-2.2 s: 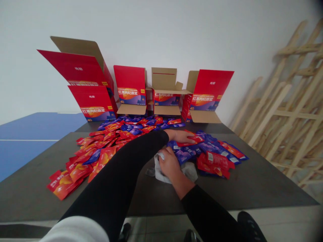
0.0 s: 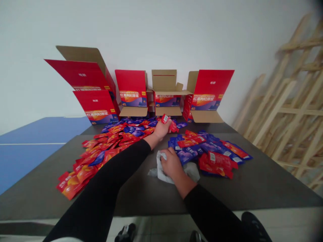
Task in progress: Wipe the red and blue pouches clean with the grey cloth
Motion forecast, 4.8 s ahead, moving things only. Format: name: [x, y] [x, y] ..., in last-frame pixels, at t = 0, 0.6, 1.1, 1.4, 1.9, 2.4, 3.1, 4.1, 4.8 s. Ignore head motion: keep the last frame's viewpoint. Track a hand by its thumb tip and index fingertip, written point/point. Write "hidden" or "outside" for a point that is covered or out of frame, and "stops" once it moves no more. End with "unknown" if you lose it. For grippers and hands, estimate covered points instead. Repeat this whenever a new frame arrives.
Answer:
grey cloth: [166, 171] [167, 169] [167, 166] [163, 174] [166, 169] [171, 163] [163, 174] [171, 162] [164, 175]
red pouch: [170, 124] [159, 149] [149, 149] [152, 147] [157, 152] [157, 161] [156, 152] [152, 154] [150, 149]
left hand: [170, 120]/[172, 123] [155, 149]/[150, 145] [153, 150]/[153, 145] [151, 142]/[155, 141] [158, 149]/[161, 141] [160, 154]/[165, 148] [156, 146]/[165, 152] [151, 145]/[159, 148] [154, 145]/[156, 144]
right hand: [163, 157]/[159, 152] [164, 154]/[161, 151] [166, 152]/[163, 147] [158, 162]/[152, 161] [163, 158]/[157, 154] [171, 149]/[167, 145] [158, 164]/[151, 161] [172, 147]/[170, 144] [158, 164]/[152, 162]

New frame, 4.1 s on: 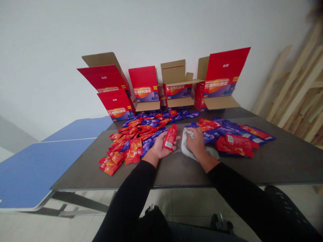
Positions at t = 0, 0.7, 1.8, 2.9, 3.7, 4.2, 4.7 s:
grey cloth: [188, 146] [182, 156] [186, 148] [183, 153] [189, 147] [183, 152] [182, 153]
red pouch: [171, 137] [169, 133] [176, 144] [176, 141] [174, 144] [168, 131] [182, 127]
left hand: [168, 132]/[176, 134] [170, 131]/[172, 131] [179, 138]/[184, 140] [174, 132]/[185, 140] [176, 142]/[181, 143] [171, 128]/[173, 125] unknown
right hand: [188, 133]/[186, 130] [176, 147]/[171, 146] [186, 135]/[183, 133] [178, 142]/[174, 140] [187, 132]/[185, 131] [181, 140]/[178, 138] [180, 142]/[177, 139]

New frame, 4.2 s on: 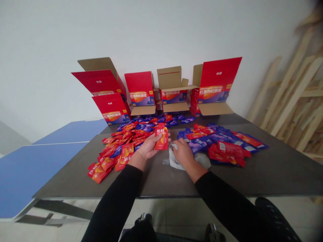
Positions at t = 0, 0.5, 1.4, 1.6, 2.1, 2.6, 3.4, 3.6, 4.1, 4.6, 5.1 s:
grey cloth: [176, 159] [175, 160] [176, 162] [175, 162] [175, 162] [175, 160] [177, 159] [176, 156] [171, 164] [175, 159] [179, 153]
red pouch: [161, 137] [176, 133] [195, 128] stops
blue pouch: hidden hidden [180, 117] [180, 117] [179, 118] [173, 119] [159, 141] [159, 141] [162, 141] [164, 147] [166, 153]
right hand: [174, 147]/[171, 144] [173, 148]/[170, 145] [173, 150]/[170, 146] [173, 150]/[170, 147] [173, 149]/[170, 147] [173, 148]/[171, 145] [175, 146]/[172, 143] [176, 143]/[172, 140] [165, 159]/[158, 157] [173, 147]/[167, 143] [179, 140]/[176, 136]

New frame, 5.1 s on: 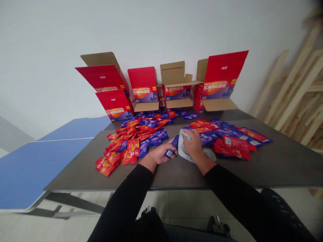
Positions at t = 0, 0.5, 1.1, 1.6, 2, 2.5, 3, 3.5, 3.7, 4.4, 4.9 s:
grey cloth: [185, 148] [180, 155] [182, 151] [186, 147] [185, 147] [183, 149] [179, 160] [182, 151] [185, 148] [177, 161] [179, 155]
blue pouch: [173, 147] [167, 140] [171, 143] [171, 143] [160, 137] [161, 134] [169, 137] [173, 145] [174, 145] [170, 137] [173, 142]
left hand: [176, 150]/[180, 140] [168, 137]/[170, 134] [173, 142]/[176, 138] [170, 141]/[174, 136] [157, 134]/[164, 130] [161, 133]/[163, 128] [167, 132]/[176, 134] [173, 137]/[180, 140] [173, 139]/[180, 142] [169, 135]/[177, 139] [177, 136]/[182, 139]
right hand: [184, 135]/[181, 131] [177, 143]/[173, 140] [180, 141]/[176, 138] [185, 135]/[182, 133] [184, 135]/[182, 133] [181, 138]/[178, 136] [172, 151]/[167, 150] [180, 139]/[176, 135] [184, 135]/[181, 132] [172, 152]/[166, 149] [176, 143]/[172, 139]

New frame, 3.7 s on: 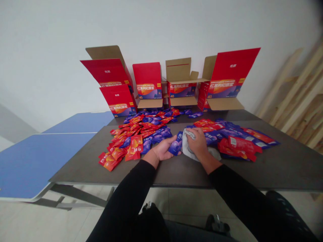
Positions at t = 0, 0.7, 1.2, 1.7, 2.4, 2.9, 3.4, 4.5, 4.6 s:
grey cloth: [188, 147] [181, 159] [183, 153] [185, 149] [183, 151] [181, 153] [181, 154] stops
blue pouch: [177, 143] [173, 134] [177, 140] [176, 144] [169, 135] [189, 119] [212, 124] [208, 126] [208, 126]
left hand: [177, 136]/[183, 140] [173, 133]/[181, 137] [181, 134]/[186, 137] [181, 136]/[185, 140] [171, 133]/[174, 129] [193, 118]/[192, 118] [211, 128]/[208, 124] [189, 119]/[189, 117] [189, 119]/[188, 117]
right hand: [188, 134]/[185, 130] [176, 150]/[170, 146] [180, 141]/[176, 137] [184, 135]/[182, 132] [181, 139]/[179, 136] [179, 141]/[176, 138] [178, 141]/[175, 138] [179, 143]/[176, 141] [179, 143]/[176, 141]

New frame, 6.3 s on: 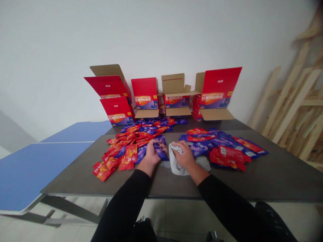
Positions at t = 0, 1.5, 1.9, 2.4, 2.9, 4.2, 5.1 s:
grey cloth: [177, 163] [183, 155] [177, 162] [176, 163] [183, 155] [180, 157] [175, 167]
blue pouch: [160, 147] [170, 154] [165, 147] [169, 154] [171, 153] [170, 152] [166, 145]
left hand: [159, 139]/[160, 143] [172, 147]/[176, 149] [165, 139]/[172, 143] [176, 145]/[180, 148] [175, 154]/[177, 151] [174, 146]/[174, 146] [165, 139]/[172, 144]
right hand: [174, 150]/[171, 146] [182, 141]/[180, 139] [173, 151]/[169, 147] [173, 151]/[169, 147] [184, 140]/[182, 138] [179, 146]/[175, 144] [169, 157]/[165, 154]

